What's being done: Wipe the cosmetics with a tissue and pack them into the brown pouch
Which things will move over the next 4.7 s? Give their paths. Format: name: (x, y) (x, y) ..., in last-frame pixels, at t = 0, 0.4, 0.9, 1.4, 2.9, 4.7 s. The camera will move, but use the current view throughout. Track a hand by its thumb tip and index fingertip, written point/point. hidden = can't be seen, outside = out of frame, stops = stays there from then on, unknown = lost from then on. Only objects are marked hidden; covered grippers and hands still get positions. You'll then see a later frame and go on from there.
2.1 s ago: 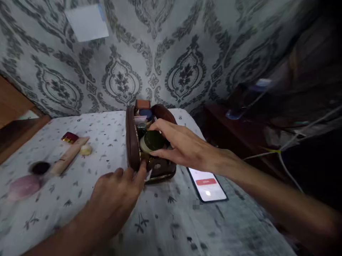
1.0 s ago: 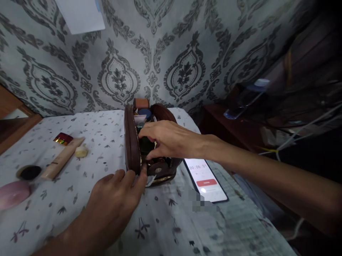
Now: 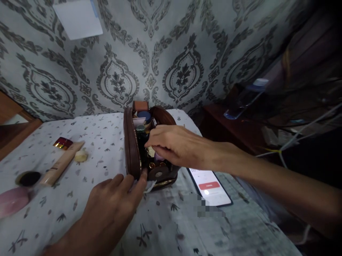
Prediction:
red jar with gold lid: (63, 144) (63, 144) (63, 144) (63, 144) (63, 144) (55, 145)
white tissue: (150, 186) (150, 186) (149, 186) (149, 186) (145, 189) (43, 139)
left hand: (126, 189)/(143, 173) (128, 188)/(143, 173) (129, 187)/(144, 172) (131, 186)/(144, 171) (127, 190)/(145, 170) (59, 139)/(55, 138)
right hand: (155, 146)/(150, 154) (157, 159)/(146, 159) (160, 158)/(149, 160) unknown

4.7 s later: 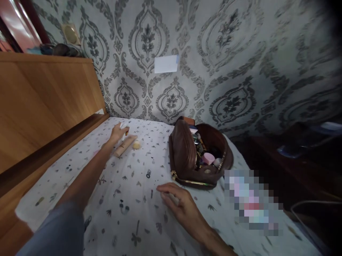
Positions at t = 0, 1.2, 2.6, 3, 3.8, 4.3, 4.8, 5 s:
red jar with gold lid: (127, 132) (159, 201) (166, 201) (175, 200) (164, 197) (166, 190) (168, 200) (169, 200)
white tissue: (121, 126) (159, 176) (161, 188) (167, 196) (148, 181) (156, 183) (155, 204) (152, 203)
left hand: (130, 128)/(125, 127) (160, 174)/(162, 179) (161, 182)/(168, 183) (165, 195)/(170, 193) (152, 164)/(155, 169) (167, 189)/(166, 172) (163, 183)/(168, 186) (165, 183)/(168, 192)
right hand: (160, 192)/(154, 190) (153, 207)/(155, 189) (159, 203)/(162, 185) (160, 198)/(168, 189) (160, 203)/(165, 189) (159, 198)/(169, 185) (160, 202)/(164, 179) (159, 203)/(165, 178)

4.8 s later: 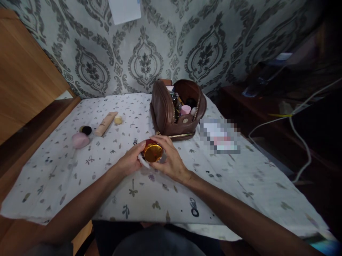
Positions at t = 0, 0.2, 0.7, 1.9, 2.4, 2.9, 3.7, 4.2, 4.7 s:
red jar with gold lid: (152, 151) (153, 151) (155, 152) (197, 76) (179, 91) (177, 92) (175, 94) stops
white tissue: (143, 161) (141, 161) (153, 145) (144, 143) (143, 144) (145, 145) (145, 147) stops
left hand: (146, 140)/(154, 143) (149, 140)/(155, 149) (157, 155)/(157, 142) (143, 133)/(144, 139) (143, 132)/(143, 140) (146, 133)/(146, 141) (146, 135)/(146, 142) stops
right hand: (148, 158)/(148, 137) (147, 159)/(149, 137) (150, 157)/(154, 152) (193, 83)/(199, 75) (181, 99)/(180, 90) (181, 100)/(176, 92) (179, 103)/(175, 96) (180, 100)/(178, 94) (180, 97)/(177, 92)

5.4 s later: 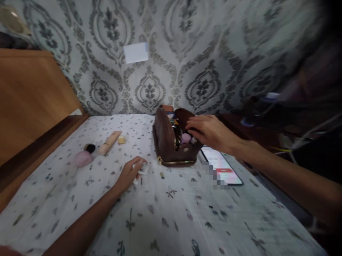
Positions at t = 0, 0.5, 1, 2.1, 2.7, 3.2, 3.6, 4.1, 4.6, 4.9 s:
pink rounded jar: (82, 159) (81, 158) (79, 158) (147, 170) (145, 173) (145, 175) (144, 172) (141, 174) (142, 175) (146, 179)
white tissue: (142, 171) (84, 143) hidden (142, 163) (135, 171) (137, 170) (134, 181) (136, 172) (141, 167) (148, 175)
left hand: (142, 159)/(145, 165) (90, 139)/(92, 139) (87, 156)/(80, 154) (138, 176)/(147, 162) (134, 172)/(141, 167) (135, 171)/(141, 164) (136, 172)/(140, 167) (135, 173)/(142, 163) (136, 175)/(146, 167) (140, 184)/(153, 177)
right hand: (187, 131)/(184, 132) (147, 176)/(142, 178) (136, 186)/(133, 187) (141, 178)/(145, 161) (142, 182)/(143, 163) (140, 184)/(142, 165) (140, 183)/(144, 167) (139, 185)/(143, 159) (141, 184)/(143, 168) (141, 183)/(144, 169)

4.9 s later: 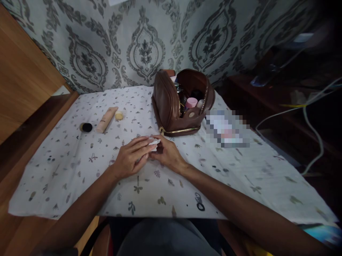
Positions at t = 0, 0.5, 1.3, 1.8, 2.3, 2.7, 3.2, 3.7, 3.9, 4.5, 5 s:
pink rounded jar: (151, 149) (146, 147) (144, 150) (143, 154) (143, 153) (149, 154) (147, 158) (143, 144) (150, 150) (148, 149) (153, 148)
white tissue: (153, 144) (139, 147) (146, 140) (136, 156) (136, 153) (148, 148) (139, 156) (136, 145) (148, 146) (140, 152) (146, 155)
left hand: (146, 153)/(159, 145) (150, 153)/(148, 137) (143, 147)/(150, 140) (141, 144)/(148, 144) (138, 141)/(143, 144) (149, 157)/(153, 142) (150, 174)/(151, 142) (144, 152)/(141, 131) (150, 161)/(152, 138) (149, 161)/(145, 137) (154, 167)/(151, 136)
right hand: (147, 153)/(148, 140) (147, 157)/(149, 131) (147, 153)/(145, 144) (146, 163)/(146, 138) (149, 159)/(141, 145) (146, 164)/(149, 134) (148, 169)/(141, 143) (149, 159)/(145, 138) (146, 157)/(147, 147) (146, 160)/(145, 141) (149, 157)/(149, 134)

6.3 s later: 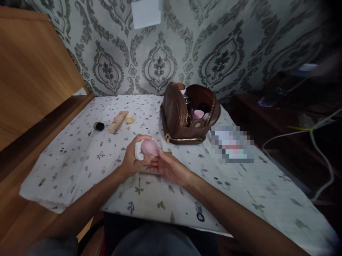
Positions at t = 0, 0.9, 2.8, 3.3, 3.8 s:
pink rounded jar: (149, 148) (151, 154) (214, 83) (207, 87) (206, 90)
white tissue: (139, 150) (141, 148) hidden (160, 133) (189, 108)
left hand: (155, 155)/(152, 141) (154, 148)/(154, 145) unknown
right hand: (158, 150)/(148, 158) (157, 149)/(155, 151) (214, 90)/(218, 73) (206, 94)/(207, 77) (205, 96)/(205, 80)

